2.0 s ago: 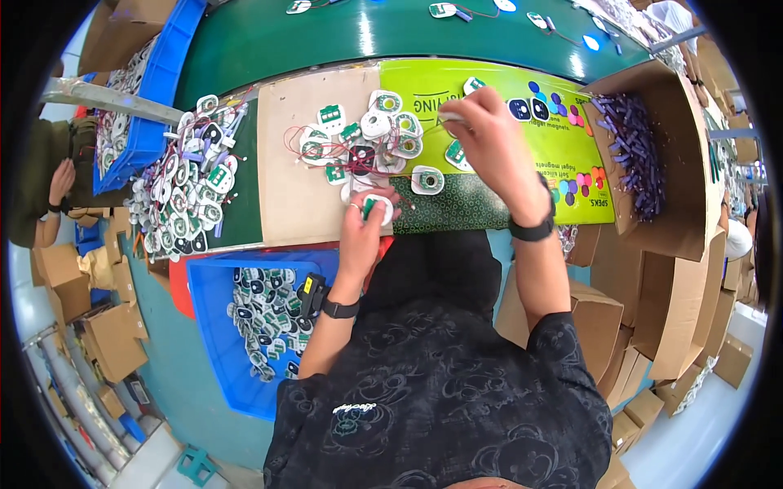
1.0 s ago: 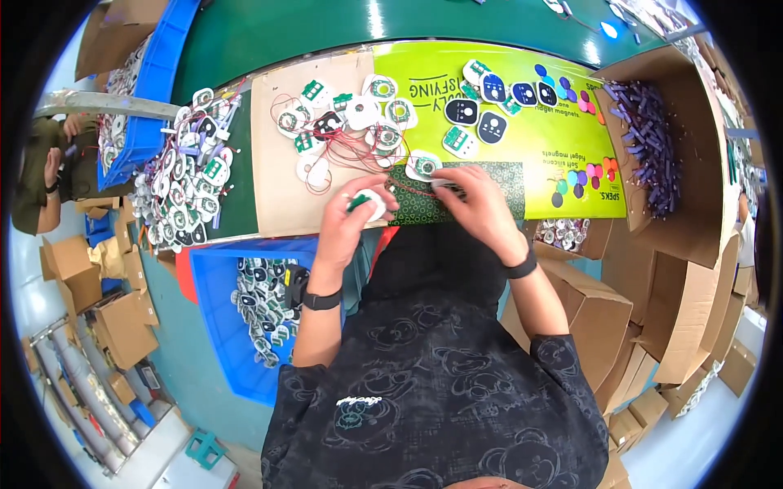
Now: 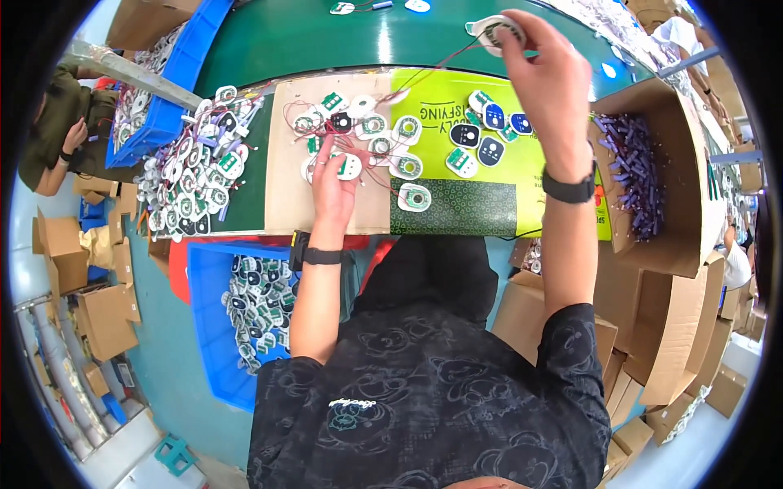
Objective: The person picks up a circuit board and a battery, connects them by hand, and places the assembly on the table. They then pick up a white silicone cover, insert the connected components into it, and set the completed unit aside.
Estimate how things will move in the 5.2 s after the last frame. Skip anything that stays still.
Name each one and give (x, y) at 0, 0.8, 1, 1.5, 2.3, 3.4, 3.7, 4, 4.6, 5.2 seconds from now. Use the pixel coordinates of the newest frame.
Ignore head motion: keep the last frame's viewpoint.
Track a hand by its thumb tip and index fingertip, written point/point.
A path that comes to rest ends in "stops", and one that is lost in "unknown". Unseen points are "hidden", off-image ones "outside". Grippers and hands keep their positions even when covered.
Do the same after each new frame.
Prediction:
white panel with green circuit board: (347, 166) (404, 186) hidden hidden hidden (454, 190) (460, 200) (467, 202) (411, 117) (457, 236)
white LED ring with red wire: (498, 34) (554, 180) (574, 201) (554, 208) hidden hidden hidden hidden hidden (542, 214)
white LED ring with red wire: (394, 98) (497, 181) (497, 181) (493, 192) (487, 185) (477, 196) (486, 197) (491, 204) (438, 107) (447, 100)
left hand: (341, 157)/(333, 137) (417, 188)/(418, 168) (478, 199)/(481, 180) (485, 179)/(485, 173) (475, 184)/(477, 176) (483, 168)/(483, 162) (487, 175)/(490, 171) (491, 180)/(494, 179) (443, 92)/(436, 89) (475, 208)/(483, 207)
right hand: (503, 31)/(507, 12) (552, 178)/(557, 161) (574, 200)/(580, 186) (554, 203)/(558, 194) (503, 189)/(507, 186) (474, 199)/(491, 178) (485, 200)/(492, 167) (493, 189)/(474, 177) (513, 189)/(512, 182) (544, 192)/(529, 192)

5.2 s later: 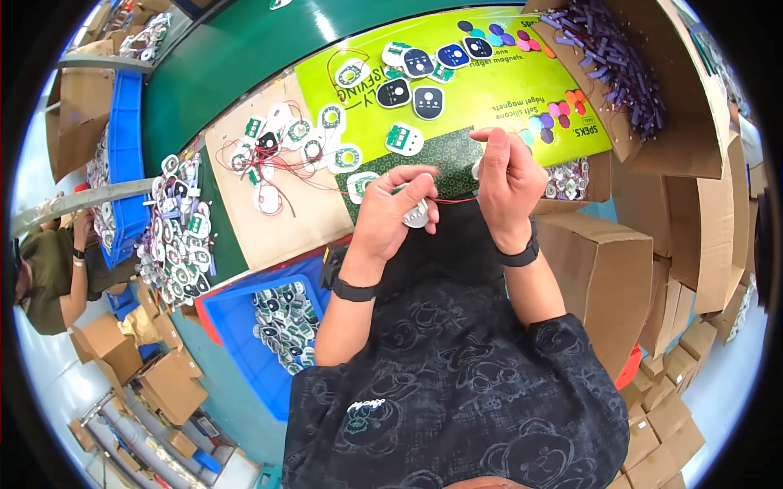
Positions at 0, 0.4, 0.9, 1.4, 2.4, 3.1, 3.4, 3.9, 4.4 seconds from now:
white panel with green circuit board: (416, 214) (405, 181) (395, 186) (404, 195) (433, 169) (449, 152) (453, 153) (448, 148) (449, 158)
white LED ring with red wire: (480, 169) (468, 188) (455, 210) (456, 209) (485, 236) (477, 213) (474, 203) (468, 194) (471, 194)
left hand: (421, 178)/(436, 169) (401, 141)/(418, 141) (393, 149)/(402, 142) (417, 167)/(422, 157) (422, 170)/(426, 148) (440, 148)/(440, 132) (446, 149)/(448, 134) (441, 147)/(441, 132) (438, 153)/(438, 138)
right hand: (492, 130)/(477, 136) (435, 177)/(431, 155) (437, 162)/(432, 149) (434, 171)/(433, 159) (478, 203)/(476, 197) (460, 155)/(464, 147) (466, 153)/(468, 146) (460, 149)/(460, 142) (590, 108)/(587, 95)

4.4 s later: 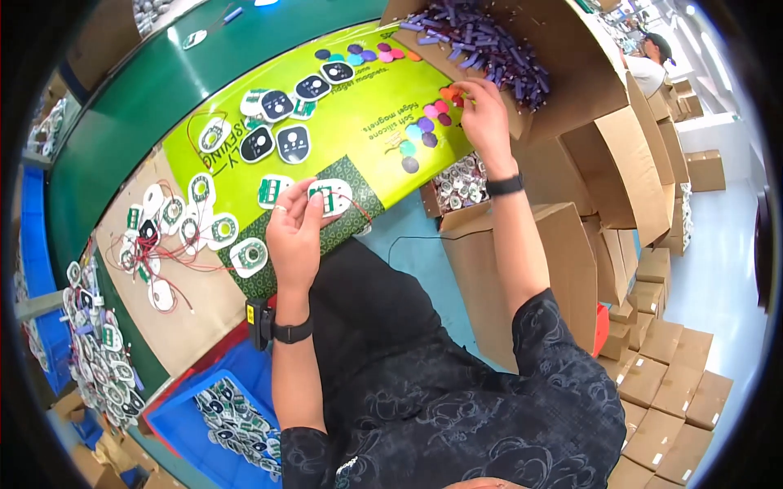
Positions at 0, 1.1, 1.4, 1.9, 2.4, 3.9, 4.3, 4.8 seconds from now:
white panel with green circuit board: (329, 197) (324, 197) (324, 189) (326, 187) (325, 187) (309, 190) (322, 195) (330, 79)
white LED ring with red wire: (363, 229) (363, 233) (362, 231) (363, 232) (362, 232) (360, 232) (355, 236) (366, 248)
purple battery with wire: hidden hidden hidden hidden hidden hidden (369, 231) (332, 181)
left hand: (315, 195)/(312, 180) (314, 195)/(310, 175) (323, 199)/(332, 192) (336, 198)/(334, 192) (329, 194)/(332, 191) (311, 191)/(306, 164) (314, 192)/(305, 170) (313, 57)/(314, 27)
right hand: (467, 96)/(460, 85) (384, 144)/(385, 137) (368, 168)/(369, 157) (353, 197)/(352, 187) (346, 193)/(347, 183) (330, 193)/(327, 189) (357, 171)/(349, 161) (384, 127)/(380, 122)

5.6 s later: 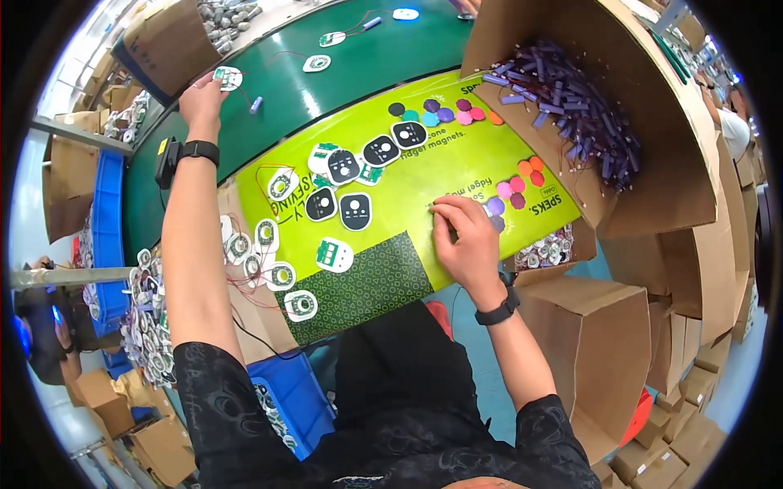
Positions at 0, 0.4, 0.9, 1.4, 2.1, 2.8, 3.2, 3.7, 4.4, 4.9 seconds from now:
white panel with green circuit board: (228, 78) (219, 100) (221, 152) stops
white LED ring with red wire: (317, 62) (305, 78) stops
white LED ring with red wire: (281, 183) (281, 183) (281, 183) (281, 183) (281, 183) (281, 183) (287, 188) (413, 272) (434, 300) (392, 320)
purple battery with wire: (256, 105) (256, 105) (244, 129) stops
white panel with green circuit board: (321, 204) (321, 204) (321, 204) (319, 200) (328, 298) (316, 282) (317, 286) (345, 273) (348, 282) (352, 285)
left hand: (217, 78)/(217, 72) (216, 99)/(214, 95) (226, 118)/(215, 114) (317, 211)/(308, 186) (323, 296)/(340, 271) (323, 285)/(322, 253) (331, 290)/(322, 252) (363, 272)/(358, 247) (369, 274)/(373, 263) (376, 283)/(373, 270)
right hand: (439, 218)/(438, 212) (439, 217)/(438, 210) (438, 213)/(436, 207) (443, 211)/(441, 204) (445, 210)/(442, 202) (295, 191)/(271, 169) (271, 145)/(274, 140) (399, 231)/(393, 225) (430, 284)/(420, 264) (390, 277)/(390, 269)

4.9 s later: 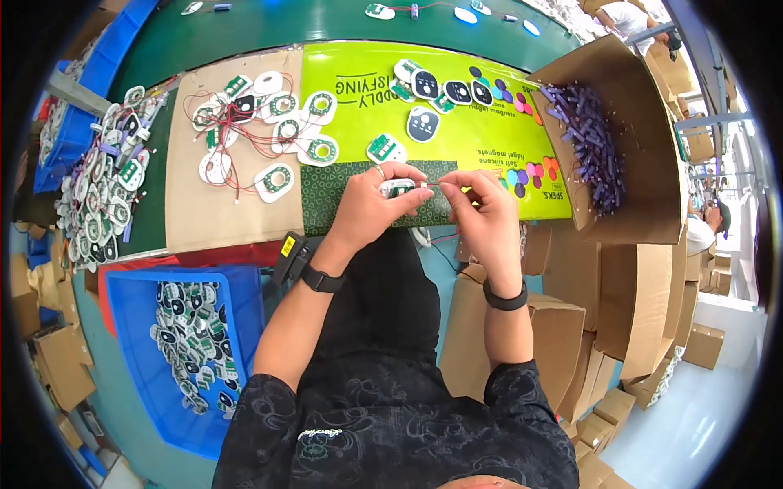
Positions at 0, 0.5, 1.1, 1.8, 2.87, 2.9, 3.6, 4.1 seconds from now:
white panel with green circuit board: (398, 187) (392, 193) (392, 183) (397, 171) (413, 168) stops
left hand: (426, 192)/(421, 182) (422, 201)/(421, 192) (392, 170)/(409, 163) (391, 157)/(410, 141) (411, 182)/(412, 146) (411, 181)/(412, 145) (407, 170)/(412, 145) (409, 171)/(416, 146)
right hand: (446, 190)/(447, 184) (436, 198)/(436, 192) (437, 185)/(443, 180) (434, 189)/(436, 182) (429, 173)/(431, 167) (429, 172)/(431, 166) stops

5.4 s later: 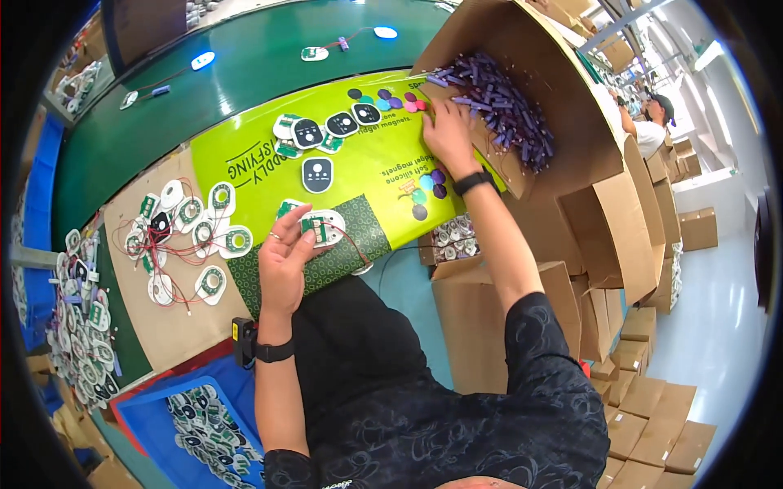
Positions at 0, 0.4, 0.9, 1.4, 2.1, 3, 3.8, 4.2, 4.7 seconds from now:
white LED ring with red wire: (362, 268) (360, 265) (356, 272) (348, 276) (343, 279) (345, 277) (344, 320) (303, 73) (263, 47)
white panel with green circuit board: (323, 227) (324, 226) (324, 221) (324, 215) (320, 215) (311, 211) (368, 150) (238, 83) (203, 68)
purple battery with wire: hidden (424, 167) (401, 200) (370, 244) hidden hidden (383, 266) (276, 46) (235, 80)
left hand: (309, 233)/(306, 206) (309, 233)/(307, 204) (312, 232)/(321, 217) (327, 223)/(329, 214) (314, 219)/(322, 204) (307, 215)/(304, 193) (369, 152)/(393, 85) outside (199, 61)/(193, 57)
right hand: (427, 118)/(432, 102) (437, 161)/(433, 149) (397, 132)/(398, 127) (351, 219)/(348, 207) (337, 221)/(338, 212) (324, 222)/(323, 217) (398, 169)/(397, 165) (390, 176)/(390, 173) (391, 179)/(391, 175)

